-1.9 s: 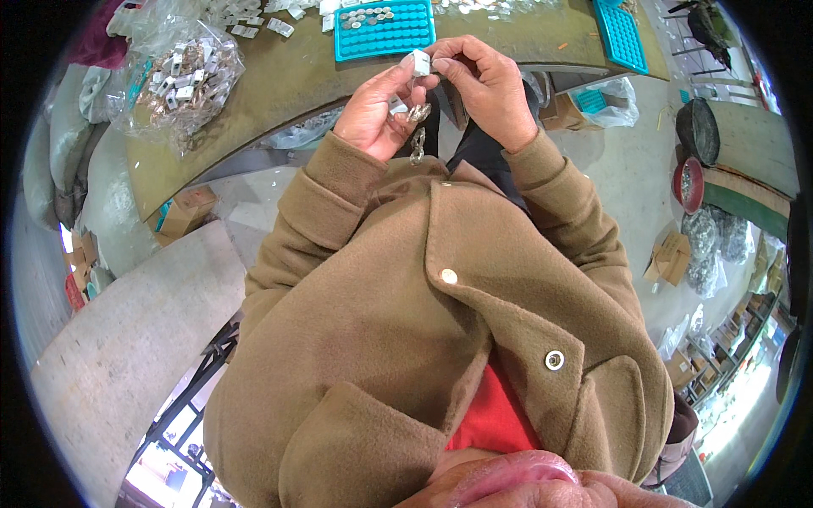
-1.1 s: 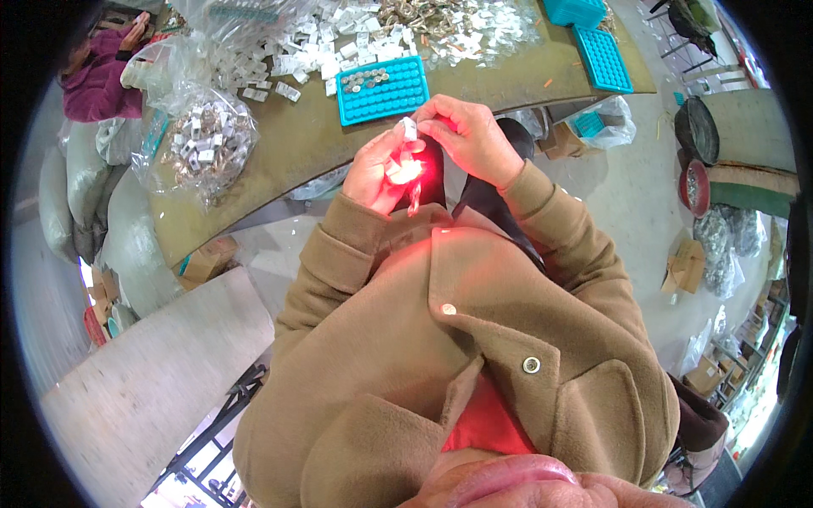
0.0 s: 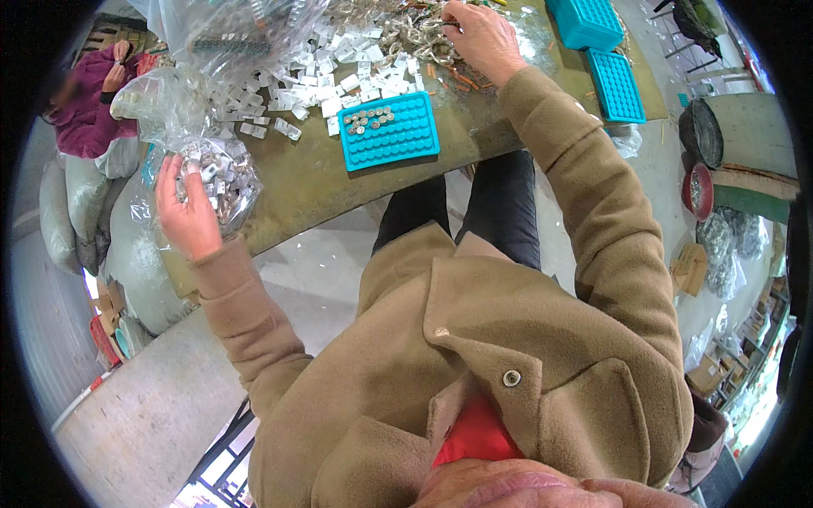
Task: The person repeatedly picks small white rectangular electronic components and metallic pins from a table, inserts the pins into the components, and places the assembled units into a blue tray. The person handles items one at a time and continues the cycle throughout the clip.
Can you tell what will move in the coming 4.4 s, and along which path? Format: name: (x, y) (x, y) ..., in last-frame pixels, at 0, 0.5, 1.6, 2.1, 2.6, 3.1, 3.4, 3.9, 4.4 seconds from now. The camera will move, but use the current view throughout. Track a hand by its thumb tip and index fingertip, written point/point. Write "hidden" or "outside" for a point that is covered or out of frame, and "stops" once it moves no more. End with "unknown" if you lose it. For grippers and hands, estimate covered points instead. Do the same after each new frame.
coiled LED wire with circuit board: hidden (450, 45) (415, 186) (413, 195) (410, 167) (415, 168) (404, 178) (397, 196) (397, 183)
white plastic battery case: hidden hidden hidden hidden hidden hidden hidden (317, 100) (373, 148)
left hand: (188, 167)/(180, 152) (391, 139)/(401, 126) (415, 162)/(414, 167) (406, 168)/(405, 166) (326, 70)/(299, 63) (317, 107)/(300, 111) (318, 111)/(301, 113) (318, 101)/(310, 93) (368, 169)/(370, 149)
right hand: (452, 24)/(453, 20) (453, 31)/(455, 27) (419, 153)/(420, 136) (419, 154)/(416, 152) (420, 150)/(423, 151) (421, 148)/(424, 151) (409, 157)/(412, 161) (398, 171)/(401, 175) (385, 161)/(388, 158)

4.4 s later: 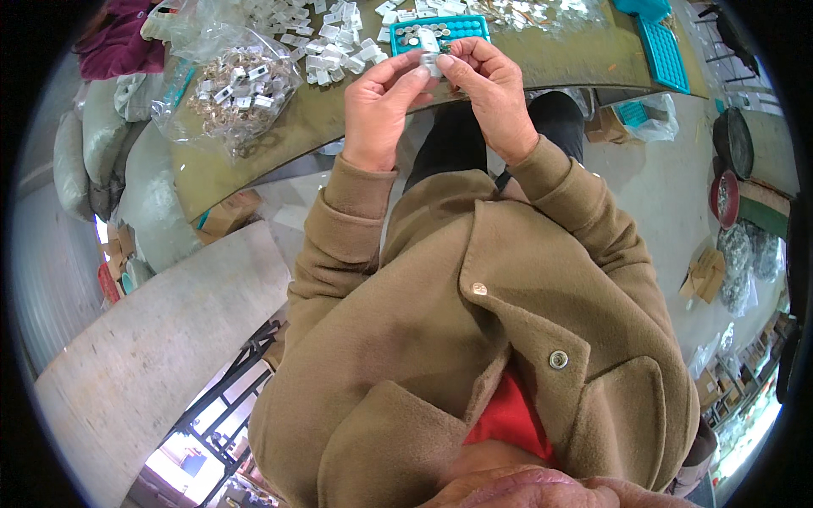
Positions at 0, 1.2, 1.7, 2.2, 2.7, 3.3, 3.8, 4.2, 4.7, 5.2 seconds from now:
coiled LED wire with circuit board: (451, 86) (468, 108) (470, 105) hidden hidden (435, 114) (443, 111) (436, 99) stops
white plastic battery case: (429, 48) (435, 55) (436, 53) (409, 73) (412, 78) (411, 77) (423, 70) (414, 57) (420, 57) (415, 62)
silver button cell battery: hidden hidden hidden hidden hidden (445, 34) (445, 34) (439, 38) (420, 68) hidden
left hand: (422, 68)/(423, 53) (428, 76)/(431, 57) (434, 77)/(430, 60) (402, 79)/(412, 75) (391, 80)/(406, 75) (412, 90)/(422, 85) (418, 82)/(429, 77) (409, 73)/(421, 65) (421, 77)/(425, 67) (407, 73)/(418, 71)
right hand: (442, 59)/(444, 60) (450, 81)/(450, 81) (446, 76)/(443, 75) (442, 88)/(439, 72) (438, 89)/(444, 81) (459, 33)/(458, 28) (451, 33)/(446, 27) (448, 41)/(446, 32) (429, 69)/(431, 62) (438, 35)/(435, 28)

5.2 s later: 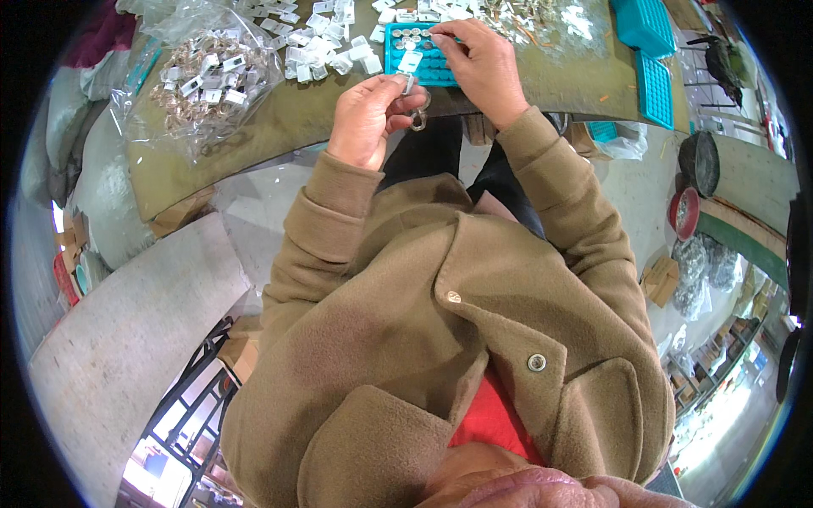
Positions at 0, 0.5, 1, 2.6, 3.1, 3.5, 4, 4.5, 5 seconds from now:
coiled LED wire with circuit board: (419, 113) (419, 117) (432, 130) (453, 137) (457, 155) (460, 167) (449, 159) (446, 163) (435, 161)
white plastic battery case: (408, 69) (404, 64) (426, 73) (440, 94) (473, 129) (472, 123) (465, 108) (458, 113) (451, 111)
silver button cell battery: (426, 33) (418, 37) (430, 83) hidden hidden hidden hidden hidden hidden
left hand: (398, 80)/(409, 78) (398, 82)/(407, 78) (420, 89)/(427, 83) (419, 88)/(434, 93) (460, 122)/(471, 127) (468, 123)/(483, 129) (452, 101)/(469, 110) (443, 103)/(458, 113) (436, 98)/(451, 115)
right hand: (437, 43)/(435, 34) (431, 46)/(427, 39) (438, 77)/(437, 64) (448, 111)/(432, 82) (479, 137)/(483, 108) (518, 109)/(524, 85) (503, 109)/(493, 97) (477, 113)/(479, 106) (470, 109)/(467, 104)

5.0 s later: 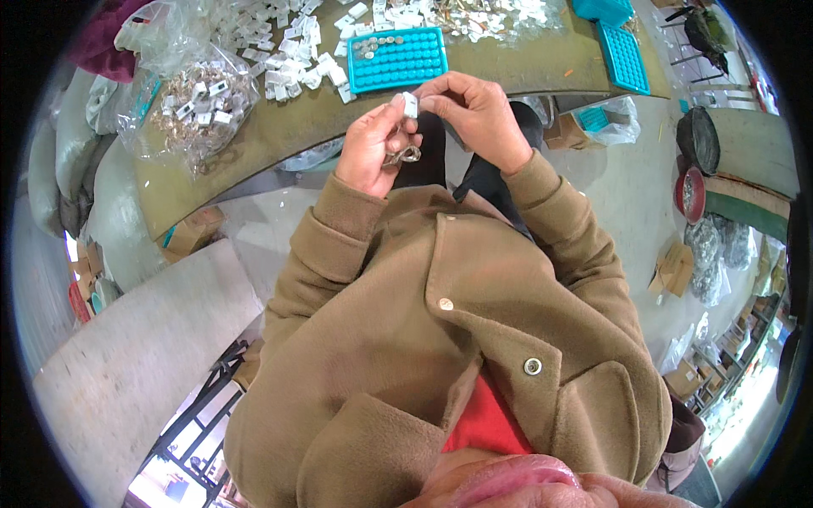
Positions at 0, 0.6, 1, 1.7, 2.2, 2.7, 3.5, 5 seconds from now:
coiled LED wire with circuit board: (403, 155) (412, 130) (412, 127) (398, 111) (402, 153) (413, 171) (392, 166) (314, 115)
white plastic battery case: (410, 105) (417, 85) (390, 87) hidden hidden hidden hidden hidden
coiled LED wire with circuit board: hidden hidden (456, 17) (414, 63) (392, 120) (403, 137) (404, 137) (412, 124)
left hand: (394, 96)/(411, 110) (407, 80)/(419, 88) (388, 65)/(399, 70) (379, 47)/(388, 48) (389, 81)/(391, 90) (399, 99)/(412, 104) (402, 105)/(406, 107) (298, 65)/(296, 70)
right hand: (427, 100)/(425, 97) (443, 64)/(439, 60) (443, 12)/(451, 12) (413, 45)/(409, 35) (423, 72)/(407, 54) (432, 99)/(419, 88) (425, 94)/(425, 81) (402, 97)/(408, 98)

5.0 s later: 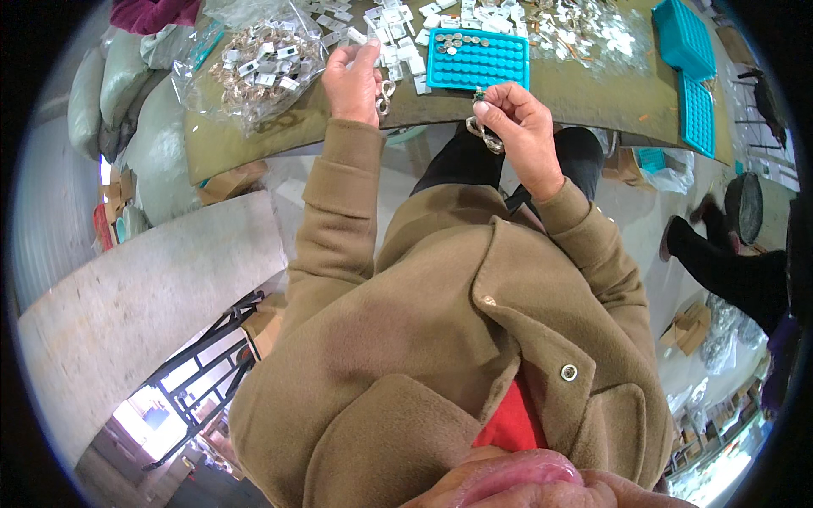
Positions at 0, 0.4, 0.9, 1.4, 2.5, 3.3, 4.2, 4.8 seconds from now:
coiled LED wire with circuit board: (384, 98) (447, 154) (453, 161) (451, 156) (449, 168) (430, 146) (434, 140) (427, 149)
coiled LED wire with circuit board: (484, 133) (474, 135) (484, 148) (484, 139) (485, 109) (473, 124) (477, 110) (467, 108)
white plastic battery case: (357, 37) (447, 70) (457, 76) (474, 79) (442, 86) (450, 71) (456, 60) (440, 70)
silver button cell battery: hidden hidden hidden hidden (486, 47) (482, 40) (456, 68) hidden
left hand: (376, 44)/(372, 48) (447, 94)/(452, 79) (448, 102)/(452, 81) (465, 102)/(465, 75) (426, 89)/(440, 89) (445, 89)/(455, 84) (454, 81)/(460, 70) (432, 78)/(441, 78)
right hand: (479, 104)/(485, 106) (473, 91)/(470, 91) (480, 102)/(475, 104) (476, 105)/(475, 104) (475, 111)/(480, 98) (486, 41)/(488, 36) (467, 74)/(473, 63) (467, 68)/(467, 69)

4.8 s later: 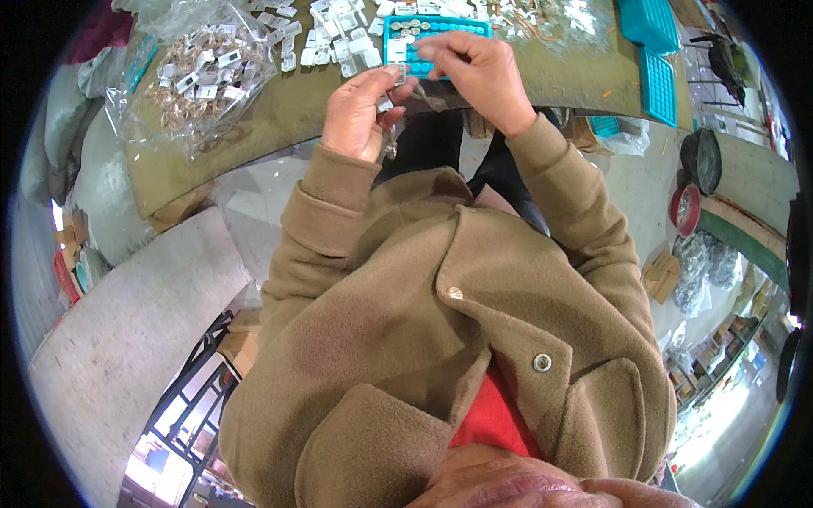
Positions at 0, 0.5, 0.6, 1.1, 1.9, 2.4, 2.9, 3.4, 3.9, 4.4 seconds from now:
coiled LED wire with circuit board: (389, 146) (386, 141) (388, 142) (405, 151) (431, 167) (454, 172) (450, 177) (451, 159) (463, 176) (474, 185)
white plastic battery case: (384, 105) (375, 104) (378, 105) (396, 112) (426, 126) (427, 135) (440, 135) (450, 130) (455, 138) hidden
coiled LED wire with circuit board: (428, 98) (419, 102) (410, 95) (438, 113) (463, 137) (474, 133) (472, 141) (471, 147) (470, 156) (467, 160)
white plastic battery case: (396, 60) (379, 59) (390, 55) (419, 64) (450, 74) (455, 85) (463, 105) (466, 97) (482, 106) (488, 109)
silver button cell battery: (426, 25) (413, 30) (416, 40) (421, 75) hidden hidden hidden hidden hidden hidden
left hand: (388, 69)/(397, 68) (379, 69)/(389, 68) (386, 71)/(395, 67) (416, 84)/(421, 75) (436, 92)/(446, 88) (429, 87)/(445, 87) (436, 91)/(458, 101) (463, 94)/(476, 99) (469, 101)/(490, 105) (474, 101)/(490, 107)
right hand: (428, 57)/(427, 58) (416, 41)/(414, 32) (419, 44)/(418, 34) (433, 74)/(432, 70) (450, 75)/(446, 86) (465, 89)/(440, 76) (473, 116)/(467, 96) (556, 80)/(559, 64) (540, 107)/(545, 98) (504, 105)/(498, 98)

